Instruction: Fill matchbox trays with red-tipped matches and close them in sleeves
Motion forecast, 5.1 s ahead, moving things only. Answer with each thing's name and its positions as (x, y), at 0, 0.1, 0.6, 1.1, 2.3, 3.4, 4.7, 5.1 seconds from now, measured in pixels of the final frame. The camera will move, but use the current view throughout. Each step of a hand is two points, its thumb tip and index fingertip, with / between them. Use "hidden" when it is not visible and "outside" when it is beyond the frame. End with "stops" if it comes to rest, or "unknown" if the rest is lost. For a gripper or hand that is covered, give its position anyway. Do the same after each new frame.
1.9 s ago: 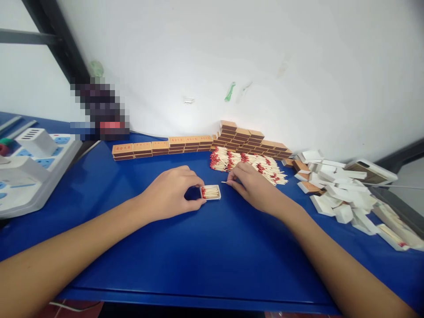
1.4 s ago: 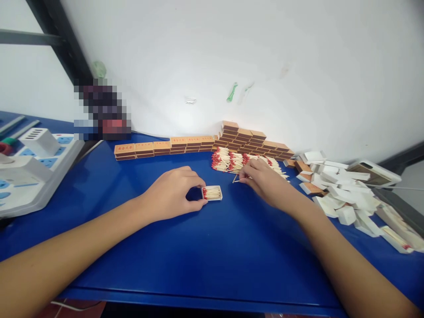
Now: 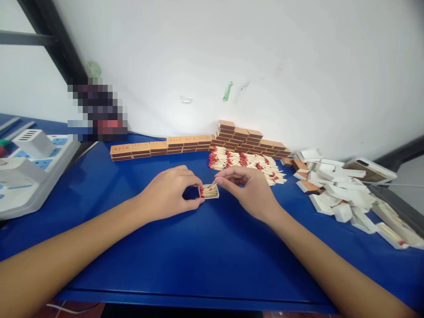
a few red-tipped matches: hidden hidden hidden hidden (244, 178) (213, 190) stops
right hand: (216, 177)/(216, 179) (212, 179)/(214, 180) (209, 184)/(211, 187) (211, 186)/(215, 190) (246, 180)/(254, 185) (222, 191)/(223, 195) stops

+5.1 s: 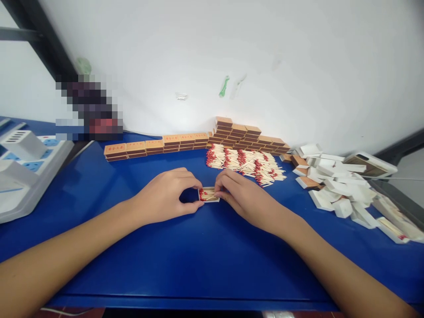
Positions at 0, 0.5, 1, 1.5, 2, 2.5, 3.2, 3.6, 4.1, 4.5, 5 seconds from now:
a few red-tipped matches: hidden hidden hidden (242, 174) (241, 178) (240, 179) (238, 180) (230, 181) (210, 192) stops
right hand: (219, 191)/(218, 195) (218, 193)/(215, 195) (244, 172)/(241, 173) (254, 173)/(254, 178) (249, 178)/(252, 182) (247, 178)/(250, 182) (239, 179)/(243, 182) (232, 180)/(236, 185) (218, 190)/(217, 192) (217, 194)/(217, 197) (216, 192)/(218, 196)

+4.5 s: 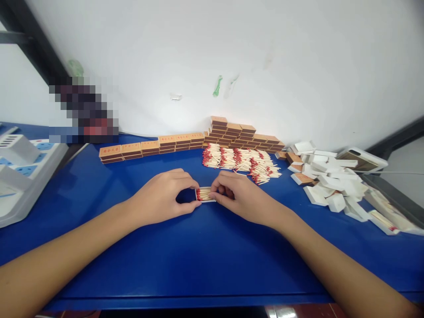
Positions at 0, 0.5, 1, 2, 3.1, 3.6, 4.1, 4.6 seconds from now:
a few red-tipped matches: hidden hidden (238, 174) (237, 175) (205, 193) (204, 193) hidden hidden
right hand: (214, 193)/(214, 196) (212, 191)/(215, 195) (240, 174)/(247, 179) (241, 176)/(247, 182) (214, 193)/(211, 196) (214, 194)/(199, 195) (216, 196)/(202, 196) (217, 195)/(204, 195)

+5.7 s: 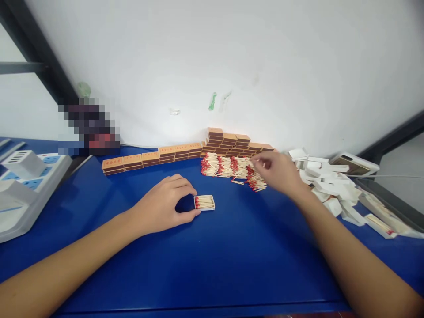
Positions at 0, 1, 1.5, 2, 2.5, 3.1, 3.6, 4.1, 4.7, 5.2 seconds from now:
white matchbox tray filled with matches: (205, 203) (206, 200) (206, 200) (211, 193) (213, 188) (215, 186) (218, 190) hidden hidden hidden
orange matchbox sleeve: (256, 147) (276, 132) (203, 186) (191, 185) (194, 189) (195, 188) (199, 190) (209, 190) (152, 150) (148, 153)
left hand: (199, 211)/(199, 199) (200, 199)/(196, 179) (197, 195)/(195, 184) (185, 194)/(187, 183) (188, 198)/(191, 186) (189, 197)/(190, 184) (191, 200)/(195, 184) (200, 201)/(205, 186) (151, 153)/(146, 145) (146, 158)/(141, 150)
right hand: (255, 162)/(250, 164) (278, 135)/(278, 143) (212, 183)/(215, 185) (213, 199)/(212, 191) (215, 194)/(213, 182) (215, 191)/(213, 180) (211, 189)/(213, 189) (219, 180)/(204, 176) (223, 176)/(209, 175) (227, 173)/(217, 186)

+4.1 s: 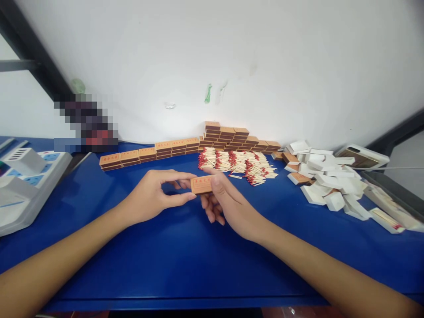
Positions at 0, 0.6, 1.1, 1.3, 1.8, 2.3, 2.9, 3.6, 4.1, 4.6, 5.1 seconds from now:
orange matchbox sleeve: (202, 185) (148, 145) (143, 149) stops
left hand: (193, 196)/(199, 180) (146, 149)/(141, 141) (141, 153)/(137, 146) (146, 156)/(140, 147) (151, 152)/(146, 138) (174, 177)/(175, 178) (178, 182)/(178, 184) stops
right hand: (211, 174)/(200, 171) (215, 170)/(204, 170) (220, 167)/(212, 180) (217, 171)/(213, 185) (215, 184)/(217, 187) (260, 131)/(261, 135) (319, 147)/(322, 153) (306, 165)/(317, 163) (310, 165)/(322, 165) (314, 166)/(323, 168) unknown

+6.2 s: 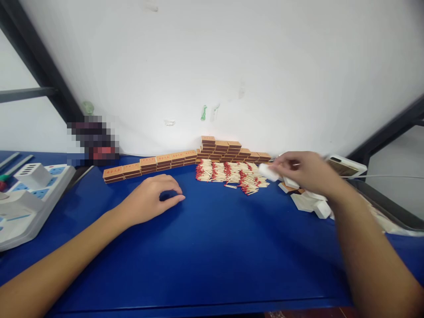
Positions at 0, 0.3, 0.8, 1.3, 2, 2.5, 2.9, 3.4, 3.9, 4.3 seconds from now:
empty white matchbox tray: (269, 172) (207, 217) (208, 216) (207, 217) (200, 202) (197, 199) (198, 198) (197, 201) (197, 201) (201, 205)
red-tipped match: (231, 185) (231, 185) (228, 187) (206, 218) hidden hidden hidden hidden hidden hidden
red-tipped match: hidden hidden hidden hidden hidden (232, 184) (232, 186) (231, 187) (227, 190) (203, 204)
left hand: (184, 198)/(182, 197) (200, 228)/(200, 205) (200, 225)/(201, 211) (204, 228)/(200, 218) (194, 210)/(195, 201) (191, 208)/(193, 198) (191, 208)/(192, 199) (191, 209)/(192, 200) (192, 210)/(193, 200) (195, 212)/(195, 203)
right hand: (268, 168)/(274, 174) (208, 208)/(212, 211) (232, 186)/(233, 190) (210, 215)/(214, 217) (229, 188)/(230, 188) (236, 180)/(236, 184) (235, 181)/(235, 184) (237, 182)/(238, 188) (230, 187)/(233, 192) (206, 203)/(209, 204)

